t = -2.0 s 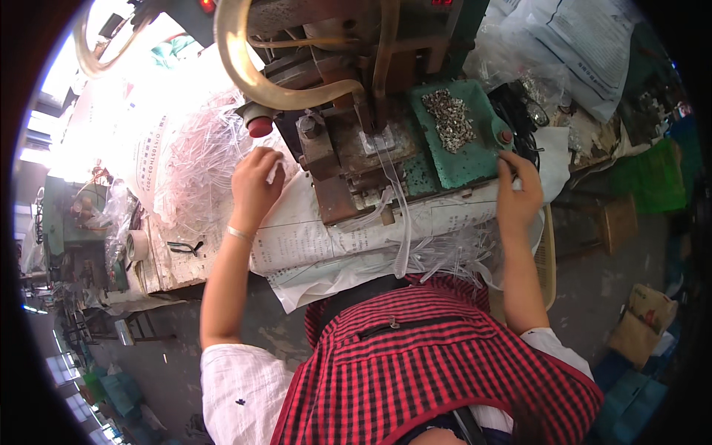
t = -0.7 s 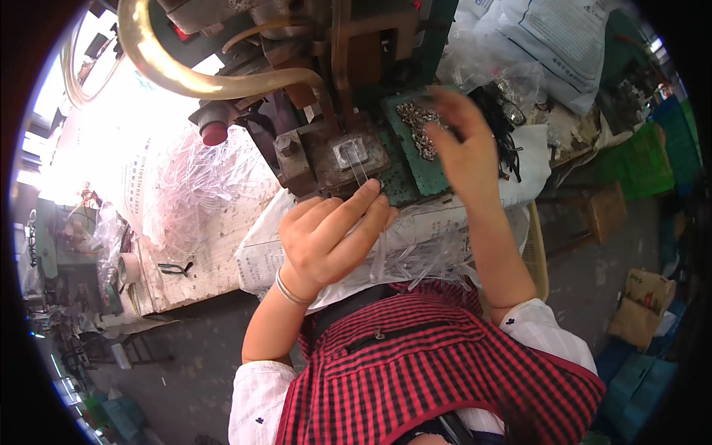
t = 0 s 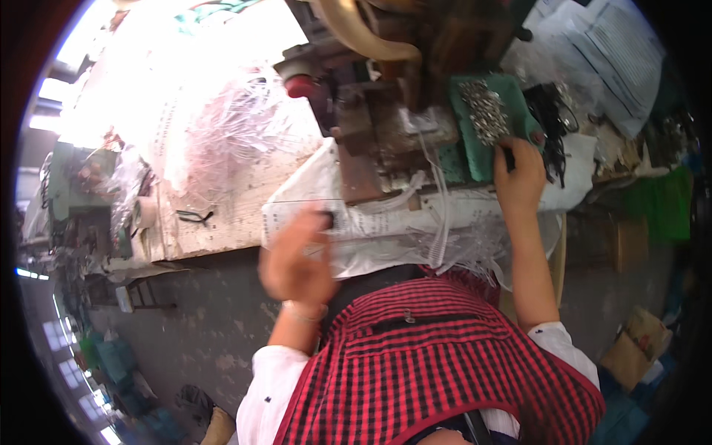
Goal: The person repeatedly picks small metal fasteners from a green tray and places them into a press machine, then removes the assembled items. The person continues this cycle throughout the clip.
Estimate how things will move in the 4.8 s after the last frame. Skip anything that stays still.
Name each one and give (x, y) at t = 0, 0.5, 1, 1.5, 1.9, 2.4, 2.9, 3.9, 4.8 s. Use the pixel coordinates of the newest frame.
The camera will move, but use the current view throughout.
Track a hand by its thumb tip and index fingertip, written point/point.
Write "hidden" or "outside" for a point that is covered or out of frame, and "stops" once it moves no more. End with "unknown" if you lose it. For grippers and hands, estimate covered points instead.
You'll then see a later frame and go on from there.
clear plastic strip: hidden hidden (255, 152) (233, 164) (266, 165) (436, 197) (433, 195) (433, 195) hidden
clear plastic strip: hidden hidden hidden hidden hidden hidden hidden (250, 169) (234, 148)
left hand: (319, 225)/(316, 214) (280, 120)/(267, 119) (255, 152)/(255, 146) (226, 151)/(215, 162) (294, 130)/(286, 129) (432, 165)/(432, 168) (402, 217)/(404, 207) (247, 158)/(243, 145) (223, 140)/(230, 129)
right hand: (499, 153)/(502, 147) (497, 145)/(502, 140) (482, 124)/(480, 110) (407, 111)/(438, 66) (418, 123)/(431, 69) (525, 127)/(525, 111) (495, 143)/(502, 142) (507, 150)/(510, 142) (411, 110)/(430, 72)

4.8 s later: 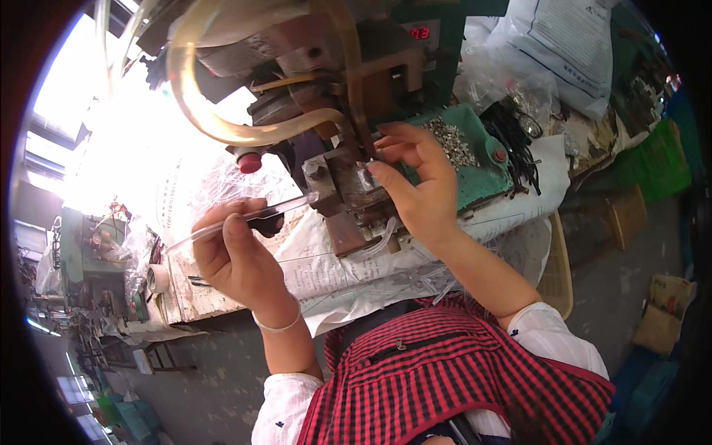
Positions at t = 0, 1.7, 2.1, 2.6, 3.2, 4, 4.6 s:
clear plastic strip: (236, 221) (401, 230) (401, 230) (401, 230) hidden hidden hidden
left hand: (226, 217)/(231, 208) (260, 198)/(260, 198) (260, 214)/(256, 209) (276, 215)/(279, 219) (402, 221)/(398, 217) (245, 205)/(243, 198) (275, 196)/(276, 186)
right hand: (372, 168)/(382, 131) (466, 155)/(465, 147) (508, 183)/(507, 174) (386, 164)/(391, 137) (464, 146)/(468, 115) (476, 164)/(477, 158) (471, 178)/(472, 174)

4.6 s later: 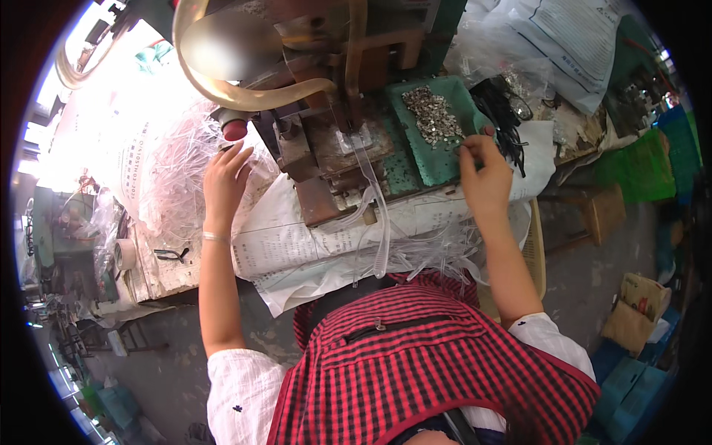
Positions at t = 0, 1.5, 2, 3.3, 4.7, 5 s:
clear plastic strip: hidden (378, 192) (397, 193) hidden hidden hidden
clear plastic strip: hidden hidden hidden (334, 240) (382, 202) (382, 202)
left hand: (245, 159)/(246, 148) (382, 200)/(380, 184) (222, 156)/(220, 150) (347, 198)/(336, 189) (226, 155)/(222, 147) (202, 151)/(201, 143)
right hand: (458, 151)/(459, 148) (457, 144)/(457, 137) (446, 125)/(448, 118) (397, 145)/(386, 87) (493, 159)/(493, 150) (428, 132)/(426, 122)

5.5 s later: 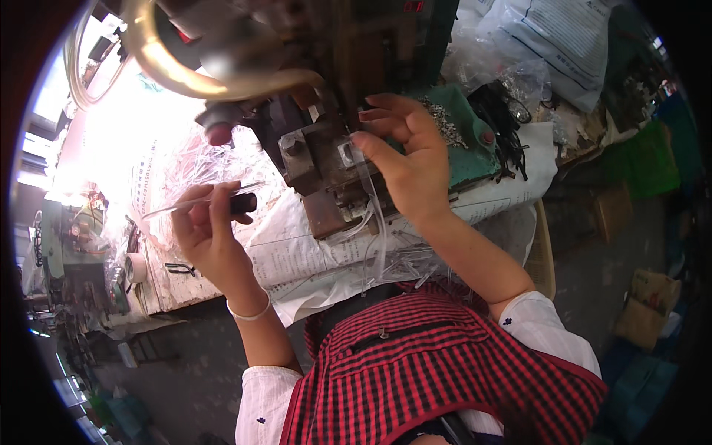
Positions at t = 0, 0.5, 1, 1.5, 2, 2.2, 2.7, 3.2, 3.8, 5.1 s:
clear plastic strip: (200, 200) (380, 210) (381, 212) (381, 212) (381, 212) (381, 212) hidden hidden hidden hidden
clear plastic strip: hidden hidden hidden hidden hidden hidden (336, 260) (379, 214) (381, 204) (381, 204)
loose pile of clear plastic strips: (412, 265) (412, 265) (412, 265) (412, 265) (412, 265) (412, 265) (412, 265) (412, 265) (436, 262) hidden
left hand: (216, 195)/(209, 190) (376, 191)/(378, 194) (356, 241)/(353, 221) (249, 168)/(246, 168) (255, 177)/(246, 176) (247, 189)/(243, 188) (309, 202)/(350, 209) (364, 172)/(395, 188) (364, 287)/(340, 279) (241, 194)/(272, 197)
right hand: (356, 142)/(370, 103) (460, 132)/(468, 104) (439, 156)/(441, 151) (444, 147)/(445, 139) (419, 140)/(418, 128) (368, 133)/(373, 114) (368, 159)/(368, 112) (464, 144)/(463, 129) (449, 146)/(450, 143) (357, 141)/(368, 101)

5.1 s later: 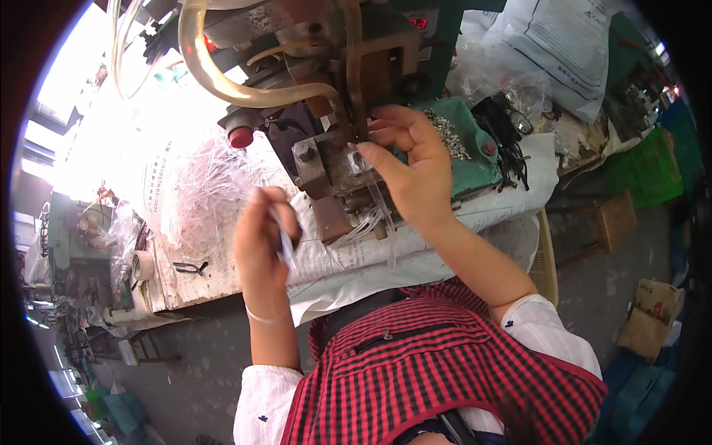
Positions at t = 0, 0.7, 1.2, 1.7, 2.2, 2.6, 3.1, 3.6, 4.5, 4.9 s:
clear plastic strip: (279, 230) (384, 223) (383, 215) (383, 215) (383, 215) hidden hidden hidden hidden hidden
clear plastic strip: hidden hidden hidden hidden (228, 192) (221, 193) (388, 216) stops
left hand: (256, 197)/(285, 200) (368, 181)/(398, 200) (356, 242)/(367, 244) (243, 201)/(245, 196) (214, 179)/(216, 171) (221, 191)/(235, 188) (379, 191)/(384, 192) (352, 243)/(338, 228) (249, 198)/(250, 194) (249, 190)/(249, 188)
right hand: (366, 151)/(377, 113) (478, 149)/(471, 132) (456, 167)/(460, 164) (458, 150)/(454, 142) (424, 156)/(422, 146) (363, 154)/(377, 115) (462, 141)/(468, 118) (449, 173)/(453, 171) (455, 163)/(459, 158) (378, 144)/(380, 133)

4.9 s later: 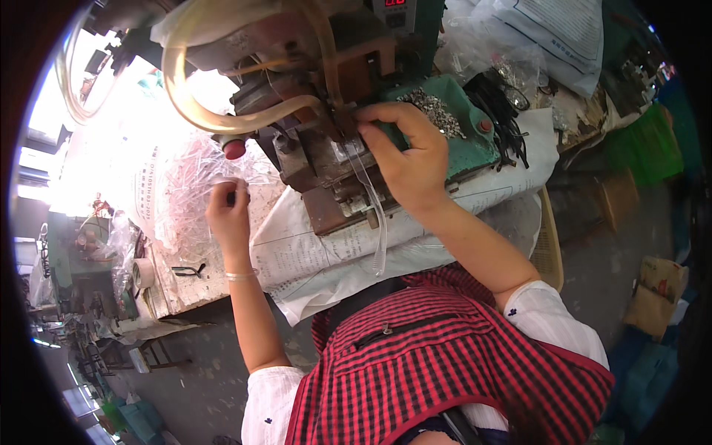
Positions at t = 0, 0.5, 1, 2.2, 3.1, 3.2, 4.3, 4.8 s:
clear plastic strip: hidden (338, 233) (377, 197) (381, 204) hidden hidden hidden hidden
clear plastic strip: hidden hidden hidden (230, 178) (293, 245) (273, 228) (224, 212) (204, 151)
left hand: (239, 186)/(239, 184) (357, 198)/(348, 193) (381, 200)/(379, 195) (228, 184)/(229, 176) (329, 196)/(316, 189) (303, 195)/(289, 190) (224, 190)/(217, 190) (198, 144)/(202, 135)
right hand: (365, 127)/(365, 116) (381, 145)/(379, 86) (444, 154)/(447, 149) (426, 136)/(423, 126) (341, 140)/(351, 95) (341, 139)/(353, 93) (393, 115)/(394, 104) (437, 122)/(433, 115)

